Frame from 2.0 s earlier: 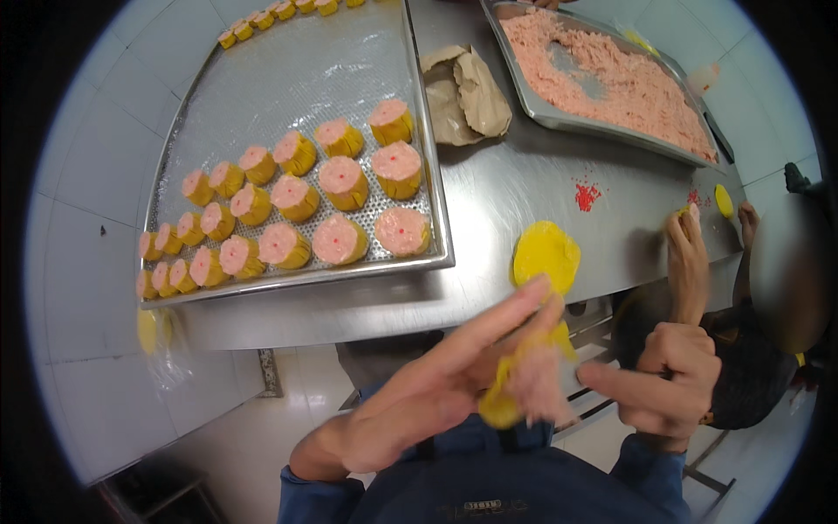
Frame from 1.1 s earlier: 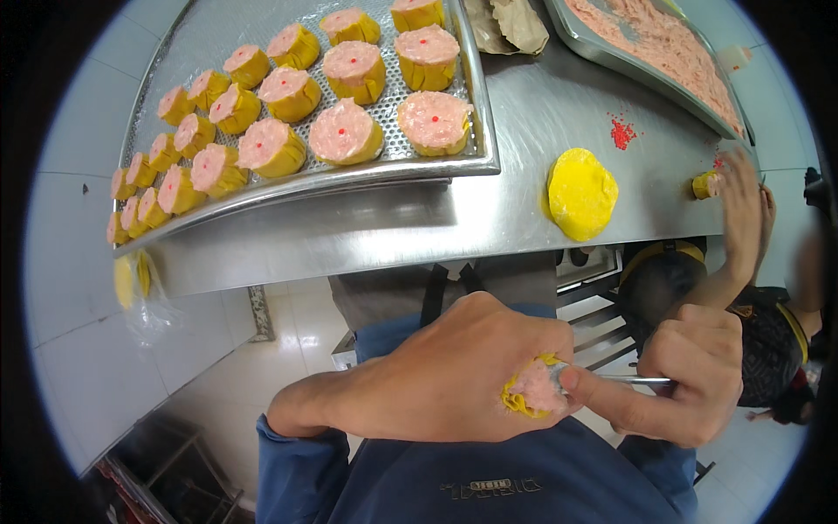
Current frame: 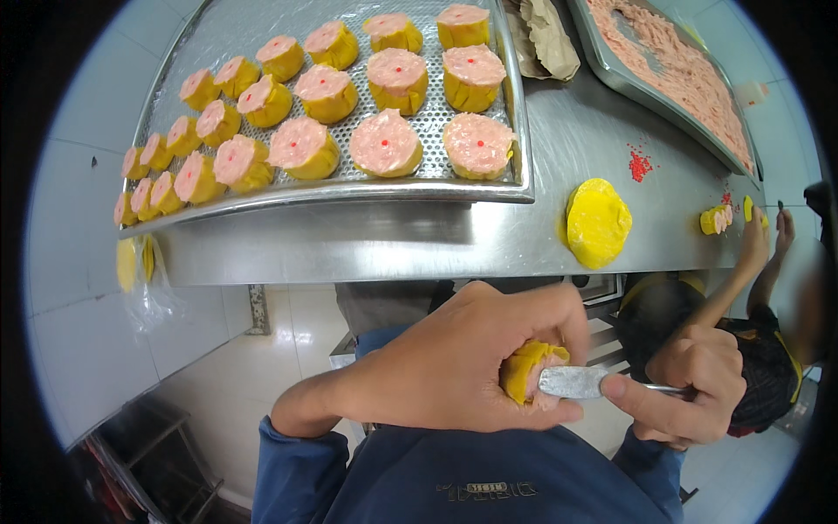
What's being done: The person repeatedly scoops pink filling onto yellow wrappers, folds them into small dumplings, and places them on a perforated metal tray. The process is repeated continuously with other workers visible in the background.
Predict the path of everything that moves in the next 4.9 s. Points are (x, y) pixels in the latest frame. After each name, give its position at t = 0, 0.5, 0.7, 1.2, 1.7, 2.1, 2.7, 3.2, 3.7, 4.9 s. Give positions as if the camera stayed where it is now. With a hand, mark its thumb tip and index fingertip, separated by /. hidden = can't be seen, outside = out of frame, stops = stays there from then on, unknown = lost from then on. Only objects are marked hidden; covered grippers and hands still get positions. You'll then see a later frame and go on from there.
small metal spatula: (597, 384) (624, 385) (587, 399) (581, 399) (585, 391) (611, 400) (616, 392) (607, 384) (608, 382) (624, 382)
yellow dumpling with pink filling: (534, 373) (531, 387) (531, 404) (532, 405) (538, 407) (531, 399) (536, 402) stops
left hand: (576, 415)/(553, 362) (567, 423)/(545, 383) (563, 420)/(556, 377) (566, 420)/(545, 390) (562, 414)/(546, 388) (565, 426)/(547, 394) (569, 425)/(558, 385) stops
right hand: (613, 402)/(608, 395) (633, 422)/(635, 390) (618, 421)/(601, 408) (620, 419)/(604, 414) (613, 409)/(602, 406) (616, 414)/(614, 416) (619, 411)/(623, 411) (612, 406)/(610, 406) (613, 404)/(613, 400) (619, 417)/(626, 398)

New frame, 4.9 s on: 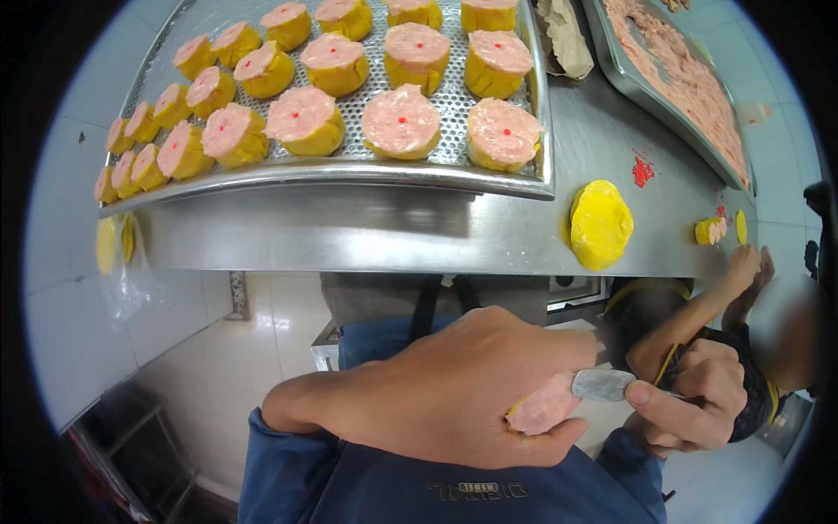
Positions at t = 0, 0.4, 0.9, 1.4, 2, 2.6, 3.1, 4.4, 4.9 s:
small metal spatula: (623, 386) (613, 386) (607, 389) (608, 389) (618, 385) (632, 385) (615, 399) (619, 369) (651, 221)
yellow dumpling with pink filling: (542, 405) (544, 407) (544, 411) (546, 409) (542, 404) (550, 396) (550, 411) (550, 387) (503, 348)
left hand: (577, 426)/(557, 388) (580, 426)/(567, 384) (580, 421)/(561, 386) (574, 428)/(562, 399) (579, 422)/(558, 387) (584, 438)/(557, 402) (590, 436)/(565, 400) (586, 412)/(556, 377) (530, 375)/(555, 320)
right hand: (616, 421)/(627, 402) (611, 429)/(618, 402) (606, 419)/(609, 410) (606, 416)/(611, 408) (614, 422)/(621, 401) (627, 436)/(633, 400) (606, 429)/(624, 415) (620, 403)/(627, 384) (664, 259)/(665, 228)

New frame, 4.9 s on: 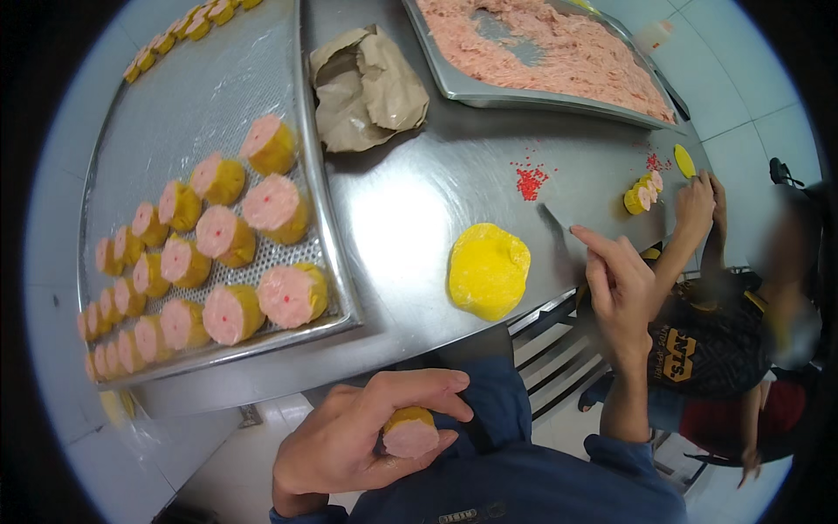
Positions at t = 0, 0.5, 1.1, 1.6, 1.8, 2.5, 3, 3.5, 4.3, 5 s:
small metal spatula: (564, 225) (578, 231) (564, 214) (514, 394) (519, 378) (526, 237) (520, 207) (517, 202) (586, 210) (554, 191)
yellow dumpling with pink filling: (410, 434) (422, 420) (424, 412) (447, 395) (436, 375) (215, 404) (86, 273) (100, 266) (87, 289) (87, 289)
round yellow wrapper: (488, 270) (488, 270) (488, 270) (488, 270) (488, 270) (488, 270) (488, 270) (488, 270) (488, 270) (486, 341)
left hand: (452, 445)/(448, 399) (460, 428)/(469, 396) (459, 421)/(461, 394) (470, 406)/(451, 385) (464, 396)/(447, 368) (231, 413)/(189, 358) (97, 268)/(96, 252) (114, 268)/(111, 256) (524, 375)/(542, 334) (489, 346)/(473, 319)
right hand: (594, 257)/(582, 227) (606, 258)/(592, 232) (593, 249)/(580, 223) (556, 412)/(525, 392) (556, 401)/(529, 381) (560, 265)/(539, 240) (551, 236)/(536, 213) (548, 232)/(531, 207) (603, 247)/(597, 221) (591, 233)/(579, 208)

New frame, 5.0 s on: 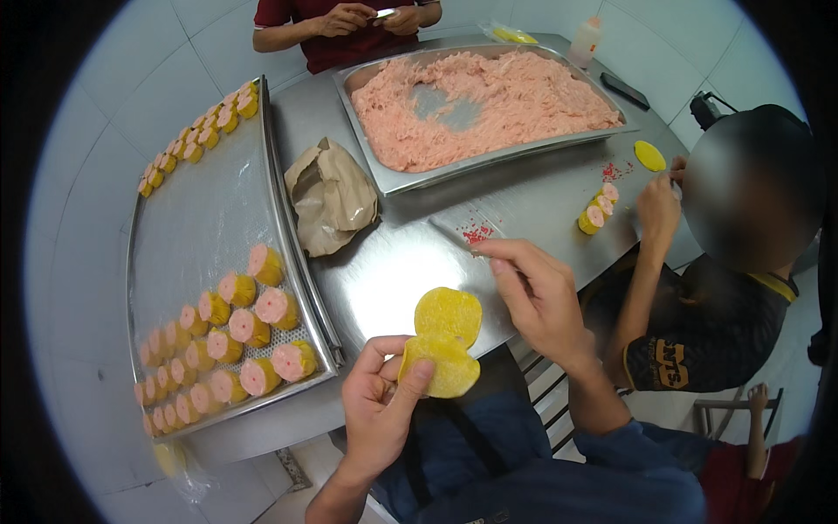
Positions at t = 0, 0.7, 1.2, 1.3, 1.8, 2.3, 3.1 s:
small metal spatula: (461, 242) (480, 88) (479, 77) (481, 72) (454, 85) (465, 47) (427, 354)
round yellow wrapper: (440, 367) (418, 360) (425, 362) (424, 365) (425, 357) (416, 350) (421, 373)
scoop of pink filling: hidden hidden hidden hidden (437, 90) (431, 54) (375, 361)
left hand: (427, 368)/(416, 351) (403, 366)/(415, 348) (405, 368)/(418, 350) (405, 369)/(419, 351) (403, 361)/(420, 351) (397, 358)/(412, 345) (304, 379)/(365, 330)
right hand: (502, 266)/(487, 249) (494, 95)/(490, 89) (490, 82)/(484, 83) (481, 78)/(478, 80) (458, 82)/(466, 89) (475, 45)/(484, 54) (480, 369)/(442, 346)

